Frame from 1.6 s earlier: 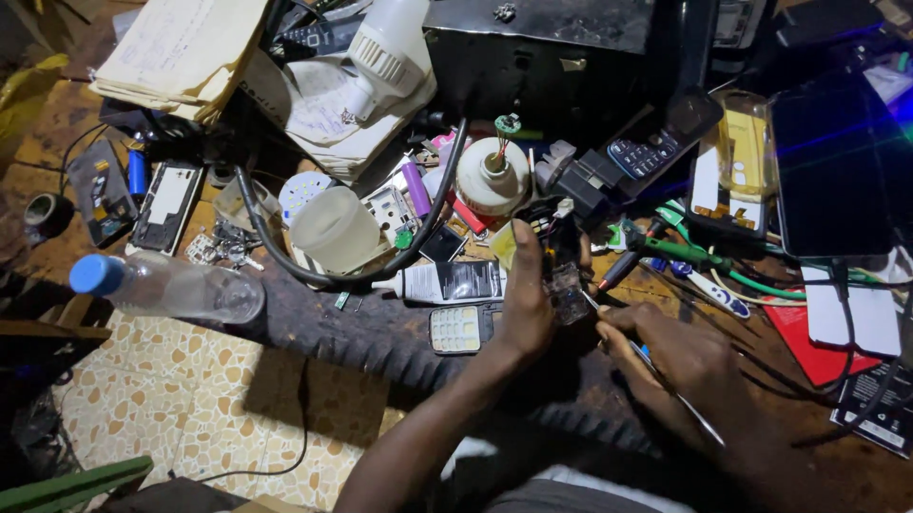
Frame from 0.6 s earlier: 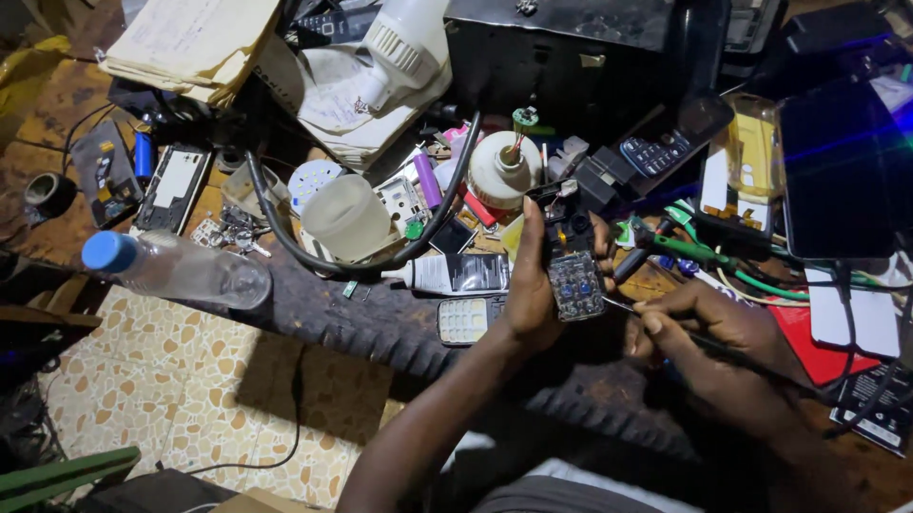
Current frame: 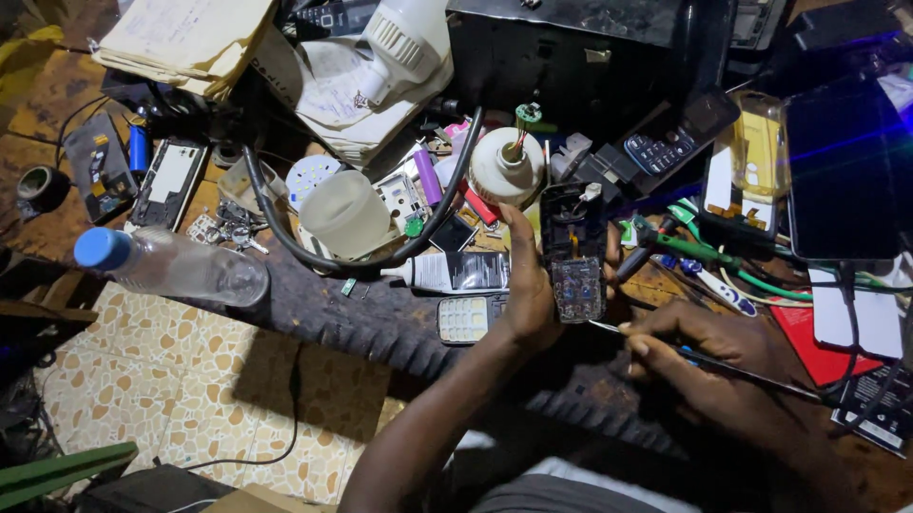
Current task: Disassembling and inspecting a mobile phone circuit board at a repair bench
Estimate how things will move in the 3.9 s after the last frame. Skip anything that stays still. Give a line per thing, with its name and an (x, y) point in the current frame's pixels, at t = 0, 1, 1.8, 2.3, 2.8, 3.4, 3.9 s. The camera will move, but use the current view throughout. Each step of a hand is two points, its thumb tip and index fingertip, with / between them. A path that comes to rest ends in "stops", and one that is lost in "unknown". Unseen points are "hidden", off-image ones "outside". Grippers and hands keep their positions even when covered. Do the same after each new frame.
opened black phone with circuit board: (575, 256) (576, 261) (562, 259) (605, 234) (623, 235) (571, 258) (573, 269)
long black metal tweezers: (705, 361) (662, 372) (688, 372) (712, 332) (724, 334) (704, 363) (659, 383)
left hand: (503, 212)/(611, 258) (524, 207)/(605, 248) (508, 205)/(587, 249) (602, 230)/(609, 195) (534, 220)/(621, 223) (538, 205)/(603, 244) (513, 205)/(601, 269)
right hand: (636, 340)/(631, 357) (608, 340)/(602, 341) (630, 338)/(623, 344) (654, 288)/(651, 272) (658, 290)/(663, 273) (660, 312)/(666, 309) (602, 351)/(595, 335)

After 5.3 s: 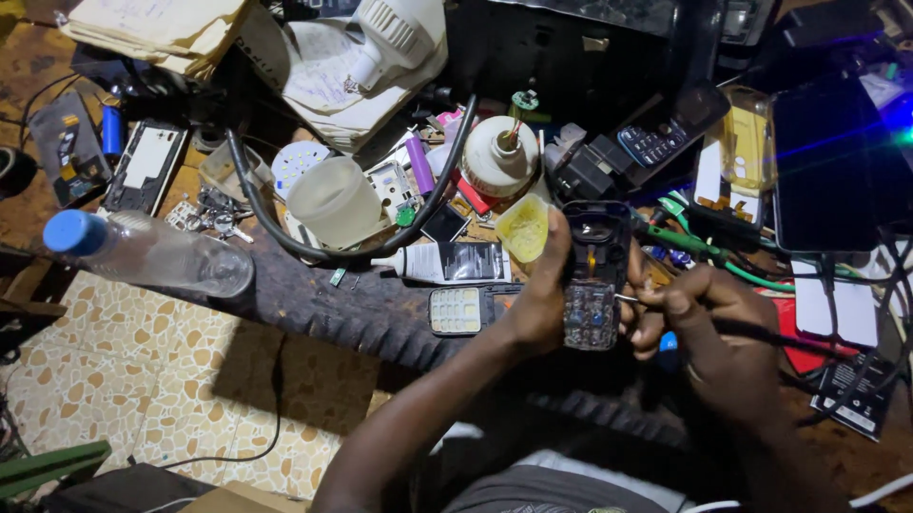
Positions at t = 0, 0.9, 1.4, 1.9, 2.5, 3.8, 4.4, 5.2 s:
opened black phone with circuit board: (593, 276) (615, 282) (604, 285) (594, 272) (604, 271) (575, 253) (562, 244) (559, 240)
long black metal tweezers: (730, 326) (725, 341) (745, 323) (724, 353) (706, 366) (652, 395) (639, 380) (635, 376)
left hand: (554, 213)/(641, 284) (588, 226)/(650, 286) (579, 210)/(640, 291) (554, 206)/(632, 258) (577, 216)/(633, 258) (534, 209)/(605, 234) (526, 217)/(589, 228) (554, 221)/(573, 220)
right hand: (670, 290)/(658, 315) (668, 295)/(658, 318) (679, 284)/(655, 309) (661, 303)/(653, 331) (634, 308)/(626, 324) (583, 355)/(578, 339) (582, 335)/(577, 326) (596, 323)/(591, 318)

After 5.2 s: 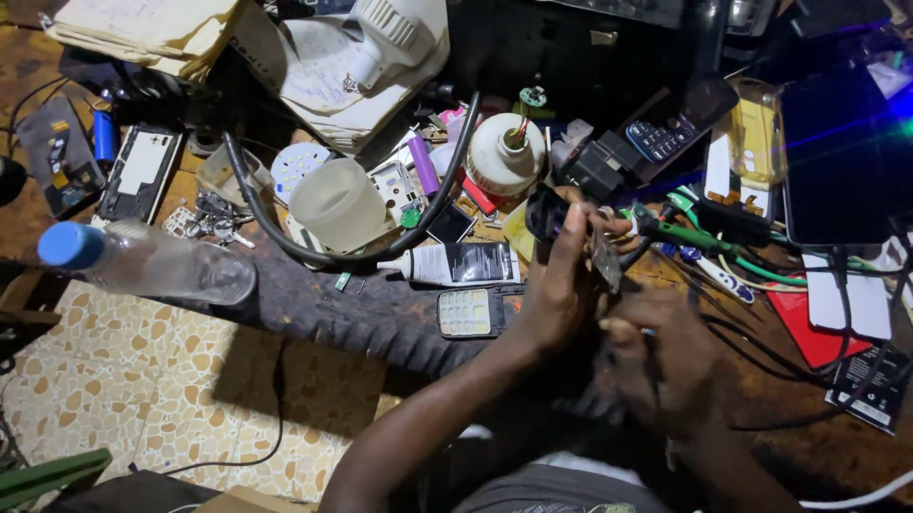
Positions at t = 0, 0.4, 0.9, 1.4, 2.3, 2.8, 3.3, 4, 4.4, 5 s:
opened black phone with circuit board: (573, 239) (599, 245) (612, 256) (612, 259) (638, 274) (639, 275) (645, 306) (653, 337) (652, 333) (655, 341)
long black metal tweezers: (656, 378) (676, 349) (664, 334) (656, 341) (751, 369) (760, 370) (782, 374) (803, 347) (803, 387) (793, 375)
left hand: (569, 221)/(587, 219) (583, 229)/(632, 227) (616, 227)/(659, 235) (603, 238)/(634, 240) (638, 253)/(655, 233) (602, 239)/(673, 245) (605, 239)/(663, 266) (645, 279)/(658, 253) (640, 269)/(649, 248) (655, 264)/(716, 280)
right hand: (615, 325)/(609, 319) (614, 290)/(662, 305) (621, 303)/(650, 293) (618, 315)/(671, 288) (664, 290)/(717, 300) (663, 309)/(691, 308) (687, 320)/(687, 307) (690, 317)/(679, 313) (693, 347)/(689, 320) (684, 338)/(678, 322)

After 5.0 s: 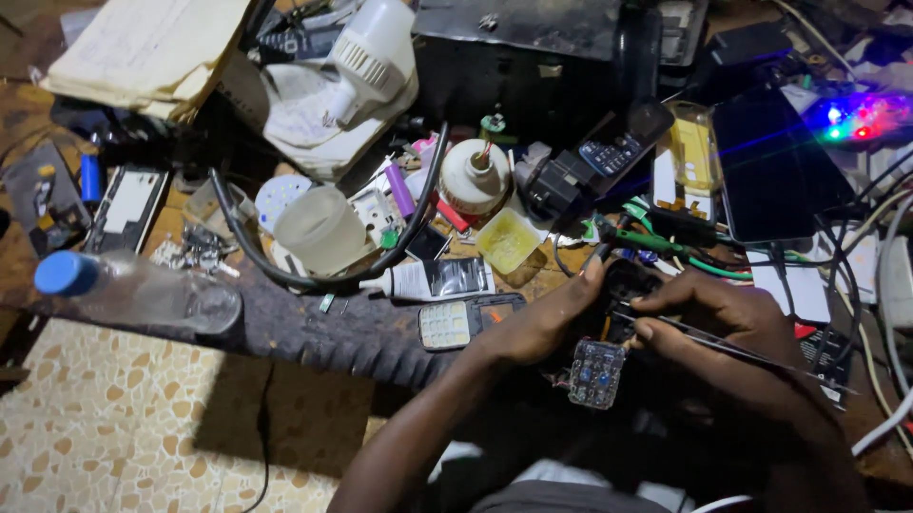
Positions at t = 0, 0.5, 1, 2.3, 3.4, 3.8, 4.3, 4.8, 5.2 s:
opened black phone with circuit board: (612, 331) (615, 333) (618, 341) (607, 322) (608, 310) (613, 308) (602, 299) stops
long black metal tweezers: (733, 351) (728, 351) (739, 333) (725, 362) (708, 371) (711, 348) (665, 364) (681, 355) (712, 326)
left hand: (602, 259)/(661, 273) (609, 262)/(651, 257) (624, 275)/(609, 328) (602, 253)/(648, 268) (603, 243)/(656, 259) (610, 244)/(659, 256) (596, 240)/(635, 223) (588, 237)/(634, 247) (594, 240)/(637, 253)
right hand: (639, 327)/(634, 314) (640, 333)/(631, 321) (642, 320)/(636, 324) (639, 323)/(636, 302) (639, 327)/(641, 306) (643, 319)/(638, 304) (602, 308)/(611, 304) (624, 305)/(627, 294) (640, 295)/(638, 293)

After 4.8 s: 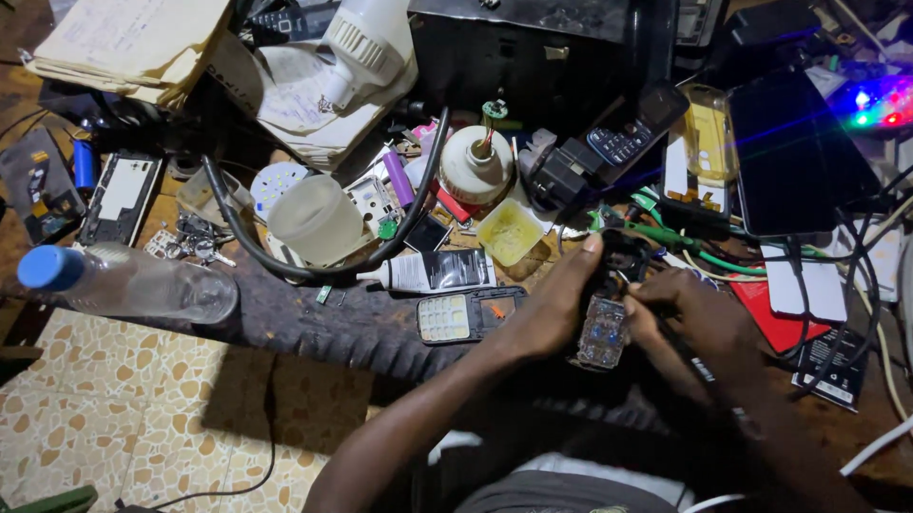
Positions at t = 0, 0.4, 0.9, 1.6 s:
opened black phone with circuit board: (611, 299) (611, 306) (607, 311) (606, 318)
long black metal tweezers: (692, 359) (727, 332) (724, 333) (737, 359)
left hand: (597, 235)/(646, 245) (604, 238)/(649, 251) (607, 243)/(649, 289) (617, 254)/(649, 316)
right hand: (633, 305)/(637, 294) (650, 296)/(648, 293) (648, 300)/(648, 298) (640, 318)/(644, 312)

